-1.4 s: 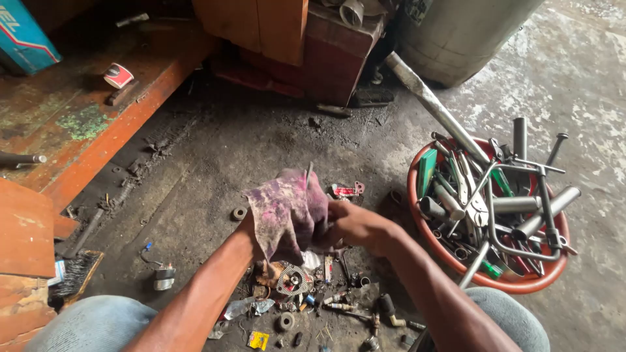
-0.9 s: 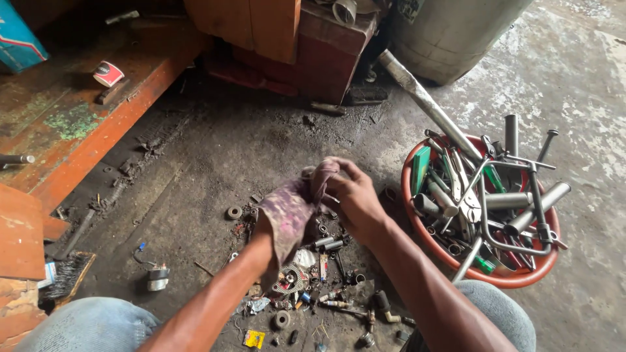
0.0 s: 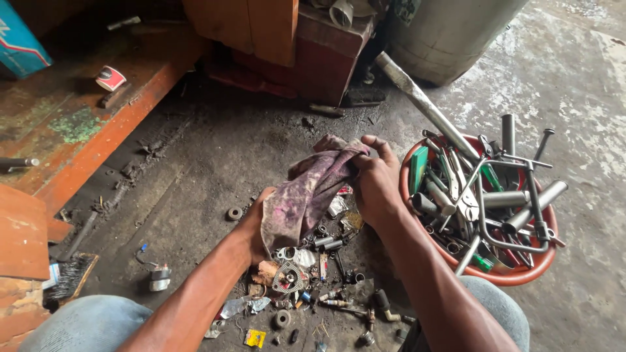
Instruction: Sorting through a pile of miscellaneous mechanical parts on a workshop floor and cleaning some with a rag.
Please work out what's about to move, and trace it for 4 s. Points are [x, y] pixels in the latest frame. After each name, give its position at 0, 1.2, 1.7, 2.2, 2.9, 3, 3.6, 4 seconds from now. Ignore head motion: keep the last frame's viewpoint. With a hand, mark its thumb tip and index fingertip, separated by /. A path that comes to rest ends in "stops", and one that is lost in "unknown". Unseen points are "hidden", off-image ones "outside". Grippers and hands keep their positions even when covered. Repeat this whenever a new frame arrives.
stained purple rag: [305, 196] [314, 176] [341, 184] [333, 195] [315, 218] [310, 219] [321, 188] [300, 188]
flat-blade screwdriver: hidden hidden hidden [325, 185] [324, 151] [330, 158] hidden hidden
left hand: [288, 188]/[308, 202] [319, 228]/[321, 227] [331, 236]/[339, 239] [318, 225]/[331, 224] [303, 225]/[314, 221] [291, 208]/[308, 213] [298, 204]/[316, 206] [282, 193]/[300, 194]
right hand: [359, 153]/[363, 136] [354, 135]/[372, 122] [386, 128]/[384, 111] [365, 147]/[337, 149] [318, 167]/[313, 184] [316, 175]/[313, 189] [365, 145]/[340, 149] [321, 153]/[310, 167]

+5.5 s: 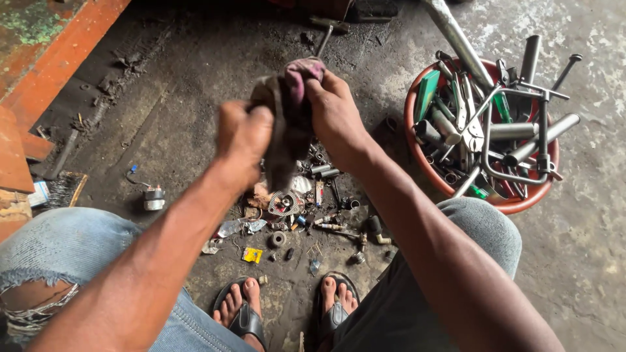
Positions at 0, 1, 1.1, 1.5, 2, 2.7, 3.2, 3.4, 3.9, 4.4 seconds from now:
stained purple rag: [287, 112] [286, 120] [279, 139] [275, 140] [246, 87] [184, 99] [152, 104] [101, 63] [66, 49] [68, 50]
flat-blade screwdriver: [321, 51] [292, 110] [287, 119] hidden hidden hidden hidden hidden hidden hidden
left hand: [275, 115]/[284, 116] [295, 78]/[300, 101] [283, 79]/[294, 100] [303, 117]/[292, 114] [222, 36]/[237, 44] [119, 18]/[145, 34] [105, 62]/[131, 67] [64, 33]/[92, 39] [34, 19]/[61, 26] [26, 17]/[52, 23]
right hand: [307, 73]/[289, 71] [319, 81]/[308, 77] [305, 80]/[299, 84] [345, 73]/[339, 74] [526, 53]/[521, 61] [296, 138]/[297, 133] [252, 164]/[241, 166] [251, 167]/[241, 168] [255, 171]/[253, 170] [255, 168]/[247, 159]

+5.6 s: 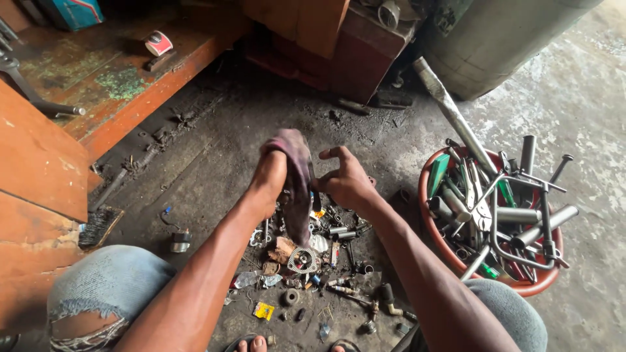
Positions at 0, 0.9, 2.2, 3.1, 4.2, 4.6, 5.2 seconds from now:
stained purple rag: [295, 176] [245, 129] [217, 109] [296, 174] [310, 176] [310, 181] [298, 168]
curved black strip: [313, 184] [323, 123] [331, 127] stops
steel socket: [338, 231] [338, 231] hidden [296, 174] [313, 160] stops
left hand: [286, 146]/[302, 162] [237, 110]/[260, 116] [181, 81]/[201, 91] [299, 161]/[301, 163] [301, 174]/[305, 169] [297, 182]/[307, 171] [295, 166]/[304, 154]
right hand: [312, 185]/[323, 158] [350, 130]/[344, 109] [344, 221]/[337, 223] [343, 162]/[340, 169] [333, 156]/[336, 167] [328, 157]/[327, 162] [316, 165]/[316, 156]

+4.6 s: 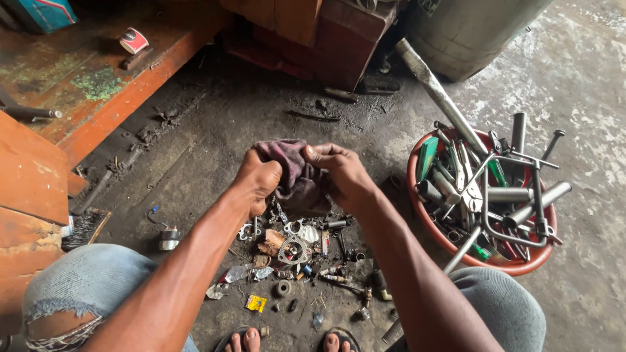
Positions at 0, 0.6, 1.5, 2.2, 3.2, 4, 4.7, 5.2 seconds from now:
stained purple rag: [293, 174] [281, 162] [286, 153] [272, 145] [262, 141] [257, 108] [248, 113] [254, 144]
steel socket: [303, 153] [305, 154] hidden hidden [302, 167] [311, 165] hidden hidden
left hand: [282, 176]/[291, 165] [278, 160]/[286, 147] [272, 137]/[285, 140] [263, 128]/[270, 125] [243, 108]/[266, 116] [265, 126]/[277, 140] [233, 92]/[243, 82] [250, 115]/[252, 108]
right hand: [310, 149]/[309, 154] [298, 157]/[298, 149] [339, 121]/[329, 121] [328, 135]/[332, 134] [312, 169]/[307, 153] [325, 150]/[323, 186] [375, 177]/[366, 163] [306, 215]/[305, 217]

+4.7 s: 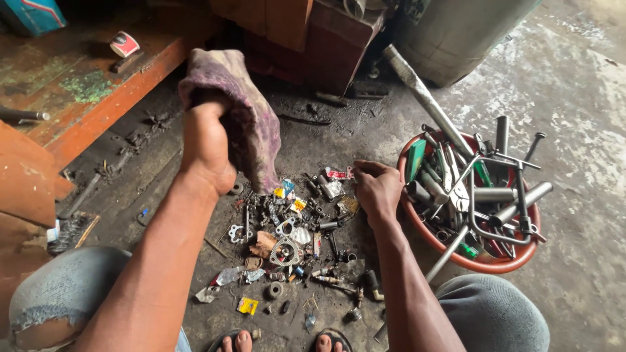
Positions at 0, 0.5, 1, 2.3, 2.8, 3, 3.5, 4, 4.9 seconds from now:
stained purple rag: [240, 112] [246, 142] [194, 173] [150, 148] [266, 186] [260, 189] [249, 177] [247, 152] [269, 167]
thin steel rod tool: [246, 221] [246, 221] hidden [240, 169] [273, 137] [280, 122] [291, 107] [293, 101] hidden
left hand: [225, 92]/[235, 82] [242, 114]/[244, 107] [175, 147]/[180, 131] [149, 151]/[165, 142] [238, 147]/[248, 158] [258, 148]/[266, 163] [229, 141]/[240, 150] [255, 140]/[264, 139] [273, 141]/[274, 153]
right hand: [365, 175]/[357, 161] [299, 214]/[298, 216] [251, 228]/[260, 228] [270, 180]/[266, 185] [304, 152]/[302, 159] [317, 143]/[314, 147] [339, 129]/[339, 135] [342, 129]/[341, 133] [281, 182]/[289, 167]

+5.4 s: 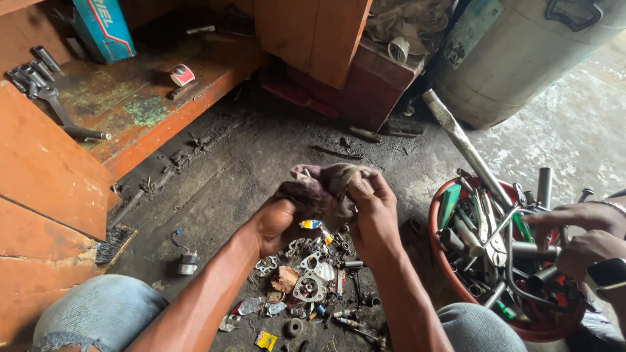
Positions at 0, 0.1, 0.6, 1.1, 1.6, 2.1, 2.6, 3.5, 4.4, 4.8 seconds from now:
stained purple rag: [325, 191] [317, 192] [306, 187] [310, 199] [304, 201] [299, 189] [327, 205] [321, 206] [357, 221] [313, 221]
thin steel rod tool: hidden hidden hidden hidden hidden hidden [324, 169] hidden [262, 153] [311, 188]
left hand: [315, 202]/[327, 193] [316, 200]/[327, 194] [293, 183]/[302, 172] [291, 198]/[308, 176] [296, 184]/[307, 181] [287, 178]/[299, 174] [274, 223]/[292, 195] [308, 180]/[305, 205] [232, 137]/[224, 169] [304, 176]/[292, 200]
right hand: [356, 173]/[350, 173] [332, 189]/[332, 177] [314, 211]/[318, 193] [327, 197]/[323, 189] [317, 198]/[320, 193] [302, 221]/[305, 192] [336, 196]/[341, 186] [313, 220]/[320, 194] [365, 229]/[363, 210] [321, 220]/[330, 203]

